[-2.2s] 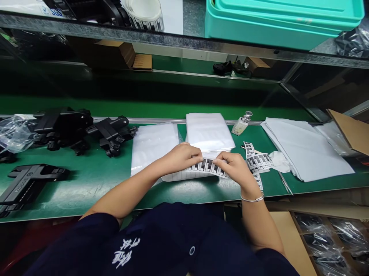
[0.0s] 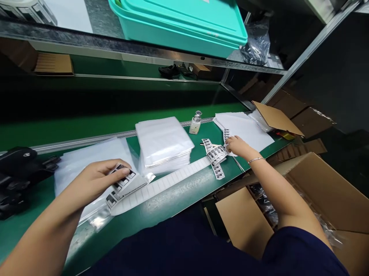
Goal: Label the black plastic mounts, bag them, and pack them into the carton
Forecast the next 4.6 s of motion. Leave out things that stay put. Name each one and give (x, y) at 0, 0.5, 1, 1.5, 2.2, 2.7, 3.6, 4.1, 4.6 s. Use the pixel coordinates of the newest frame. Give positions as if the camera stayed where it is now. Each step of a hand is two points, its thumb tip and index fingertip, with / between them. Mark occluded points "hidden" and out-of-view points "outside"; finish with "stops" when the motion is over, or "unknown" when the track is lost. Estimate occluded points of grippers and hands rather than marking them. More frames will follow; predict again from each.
long strip of labels: (130, 188) (147, 175) (158, 157) (161, 159) (141, 185) (139, 183) (172, 152) (190, 141) (170, 181)
short strip of labels: (227, 140) (214, 150) stops
left hand: (135, 169)/(129, 176) (162, 154)/(163, 154) (144, 175)/(145, 176) (141, 174)/(145, 148) (145, 160)/(148, 160) (143, 158)/(146, 162) (161, 174)/(159, 174) (174, 171)/(172, 173) (163, 149)/(164, 148)
right hand: (229, 146)/(231, 151) (160, 159)/(168, 166) (195, 119)/(200, 129) (197, 121)/(199, 126) (150, 164)/(151, 165) (152, 160)/(150, 161) (190, 107)/(190, 113) (216, 84)/(213, 92) (222, 208)/(193, 192)

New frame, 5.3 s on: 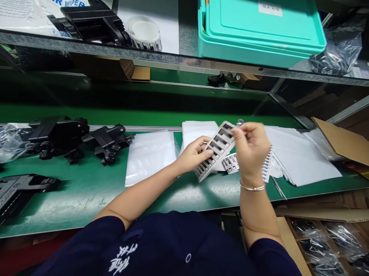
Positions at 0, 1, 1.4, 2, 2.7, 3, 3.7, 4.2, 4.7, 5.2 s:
long strip of labels: (214, 151) (203, 169) (205, 166) (240, 125) (195, 173) (206, 170) (220, 144) (195, 168) (201, 168) (232, 143)
left hand: (216, 152)/(215, 146) (209, 154)/(208, 145) (212, 143)/(204, 146) (212, 165)/(213, 163) (192, 137)/(195, 136) (215, 142)/(216, 138) (206, 156)/(206, 158) (201, 143)/(205, 137) (207, 140)/(205, 141) (221, 160)/(219, 150)
right hand: (232, 128)/(236, 132) (213, 153)/(208, 152) (216, 151)/(208, 150) (300, 72)/(281, 86) (203, 218)/(198, 201) (216, 142)/(218, 126) (255, 109)/(251, 120) (211, 151)/(204, 147) (215, 145)/(203, 144) (268, 112)/(252, 116)

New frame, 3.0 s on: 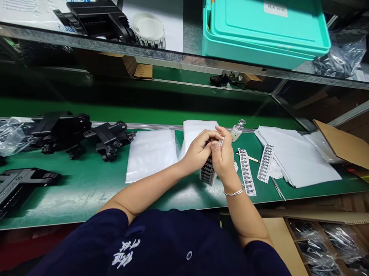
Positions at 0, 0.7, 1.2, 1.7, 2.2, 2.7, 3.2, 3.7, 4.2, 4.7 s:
long strip of labels: (208, 169) (223, 144) (197, 166) (203, 167) (235, 143) (236, 128) (215, 151) (212, 155) (220, 148) (206, 157)
left hand: (218, 141)/(218, 137) (209, 155)/(208, 157) (204, 141)/(208, 136) (209, 139)/(207, 139) (223, 160)/(221, 150) (213, 159)/(215, 158) (206, 146)/(208, 144) (209, 145)/(214, 146) (214, 154)/(214, 136) (202, 155)/(200, 153)
right hand: (219, 141)/(221, 125) (259, 109)/(254, 120) (213, 150)/(206, 146) (217, 144)/(205, 143) (272, 112)/(256, 116) (292, 74)/(266, 82) unknown

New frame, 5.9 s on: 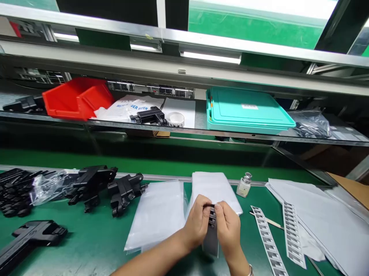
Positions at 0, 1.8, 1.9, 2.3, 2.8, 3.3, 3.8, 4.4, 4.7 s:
long strip of labels: (212, 228) hidden hidden hidden (216, 140) stops
short strip of labels: (293, 234) (293, 234) (293, 234) (293, 234) (293, 234) (293, 234) (287, 226) (299, 254) (309, 260)
short strip of labels: (269, 242) (269, 242) (269, 242) (269, 242) (269, 242) (269, 242) (255, 245) (248, 246) (247, 247)
left hand: (207, 207)/(212, 205) (172, 195)/(178, 193) (172, 196)/(179, 194) (174, 199)/(180, 196) (182, 209)/(188, 206) (240, 255)/(245, 251) outside/(263, 260) (250, 251)/(254, 251) (249, 253)/(254, 253)

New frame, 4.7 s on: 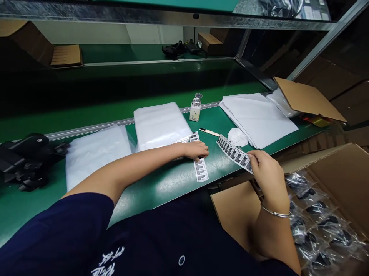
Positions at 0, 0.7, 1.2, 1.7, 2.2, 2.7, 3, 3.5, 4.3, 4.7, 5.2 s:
short strip of labels: (235, 153) (245, 152) (230, 131) (196, 143) (209, 151) (209, 149) (217, 136) (217, 145) (215, 135) stops
short strip of labels: (198, 157) (199, 160) (184, 131) (179, 137) (199, 147) (202, 151) (209, 141) (211, 136) stops
small wooden-handled brush: (211, 133) (211, 133) (211, 133) (211, 133) (211, 132) (225, 126) stops
left hand: (199, 161)/(203, 159) (201, 163)/(205, 161) (187, 116)/(183, 118) (178, 127)/(178, 131) (198, 136)/(198, 138) (201, 140)/(201, 141) (209, 131)/(209, 132) (210, 127)/(211, 128) (212, 155)/(215, 142) (136, 213)/(155, 204) unknown
right hand: (251, 155)/(245, 157) (260, 149)/(255, 152) (231, 139)/(228, 143) (206, 143)/(196, 138) (219, 136)/(216, 132) (210, 148)/(204, 142) (220, 138)/(215, 133) (222, 149)/(216, 138) (220, 153)/(217, 146) (199, 184)/(196, 171) (195, 191)/(192, 174)

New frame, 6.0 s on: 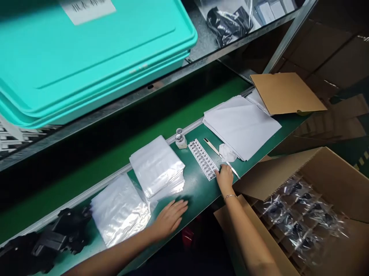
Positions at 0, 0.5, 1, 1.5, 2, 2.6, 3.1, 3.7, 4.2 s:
left hand: (179, 217)/(190, 208) (203, 183)/(205, 171) (201, 181)/(204, 172) (199, 181)/(201, 172) (271, 184)/(262, 180) (267, 182)/(259, 182) (265, 181)/(258, 182) (267, 181)/(264, 187) (270, 182)/(264, 187)
right hand: (218, 169)/(218, 166) (228, 160)/(224, 160) (198, 142)/(198, 145) (240, 214)/(236, 205) (265, 253)/(268, 237) (264, 254)/(270, 240) (264, 255)/(268, 239) (271, 274)/(271, 253) (268, 264)/(269, 246)

